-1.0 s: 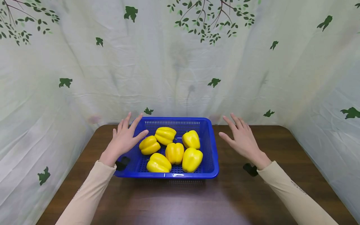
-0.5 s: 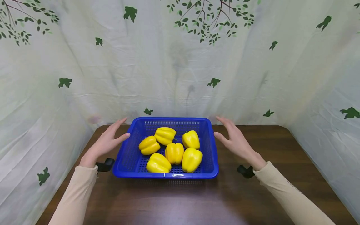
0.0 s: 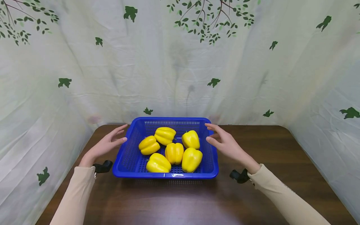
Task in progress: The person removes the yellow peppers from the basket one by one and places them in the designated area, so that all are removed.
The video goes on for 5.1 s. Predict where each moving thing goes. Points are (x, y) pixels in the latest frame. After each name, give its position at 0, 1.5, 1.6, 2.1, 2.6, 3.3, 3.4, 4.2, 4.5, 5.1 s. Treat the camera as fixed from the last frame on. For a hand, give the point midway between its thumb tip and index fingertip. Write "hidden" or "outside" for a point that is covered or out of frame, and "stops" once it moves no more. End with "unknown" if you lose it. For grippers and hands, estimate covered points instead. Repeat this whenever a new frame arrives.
yellow bell pepper: (192, 160) (191, 159) (191, 159) (188, 159) (187, 160) (187, 161) (186, 162) (184, 161) (184, 159) (190, 149)
left hand: (121, 132) (130, 135) (130, 135) unknown
right hand: (200, 131) (186, 148) (186, 149) (184, 152) (183, 154) (183, 156) (182, 157) (178, 155) (179, 151) (186, 142)

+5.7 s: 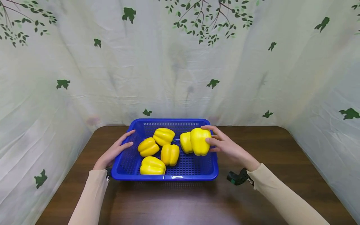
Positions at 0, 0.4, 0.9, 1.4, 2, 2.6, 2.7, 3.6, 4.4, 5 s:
yellow bell pepper: (200, 141) (209, 137) (214, 135) (220, 132) (223, 133) (226, 135) (227, 136) (225, 140) stops
right hand: (198, 133) (207, 129) (213, 127) (220, 124) (224, 125) (226, 128) (226, 128) (224, 133) (227, 132) (233, 127)

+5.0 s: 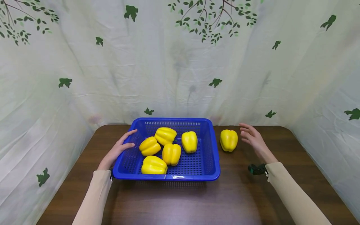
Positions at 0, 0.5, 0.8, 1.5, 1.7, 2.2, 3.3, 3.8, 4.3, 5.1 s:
right hand: (236, 127) (229, 123) (222, 122) (203, 119) (198, 119) (188, 122) (183, 135) (182, 137) (182, 138) (181, 135)

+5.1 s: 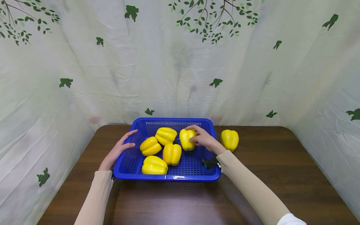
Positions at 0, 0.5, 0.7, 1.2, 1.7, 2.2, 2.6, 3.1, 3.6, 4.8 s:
yellow bell pepper: (188, 139) (189, 136) (190, 135) (195, 131) (202, 129) (211, 128) (217, 128) (226, 128) (235, 128) (250, 133)
right hand: (182, 135) (184, 130) (186, 129) (191, 125) (199, 123) (209, 122) (216, 121) (226, 122) (235, 122) (250, 127)

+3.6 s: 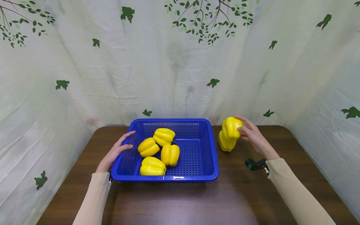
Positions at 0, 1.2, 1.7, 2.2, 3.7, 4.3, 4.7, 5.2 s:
yellow bell pepper: (232, 128) (247, 133) (248, 137) (245, 140) stops
right hand: (232, 122) (247, 126) (247, 131) (244, 134) (246, 130) (241, 125) (230, 126) (218, 126)

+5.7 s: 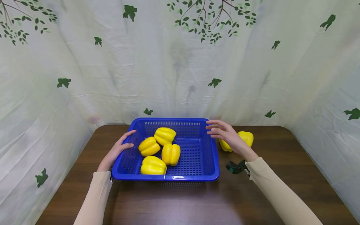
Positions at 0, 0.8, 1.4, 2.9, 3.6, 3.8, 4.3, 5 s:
yellow bell pepper: (171, 154) (171, 154) (171, 154) (171, 154) (171, 154) (171, 154) (172, 151) (172, 145)
right hand: (204, 126) (185, 128) (177, 135) (167, 149) (168, 150) (167, 150) (166, 146) (167, 140)

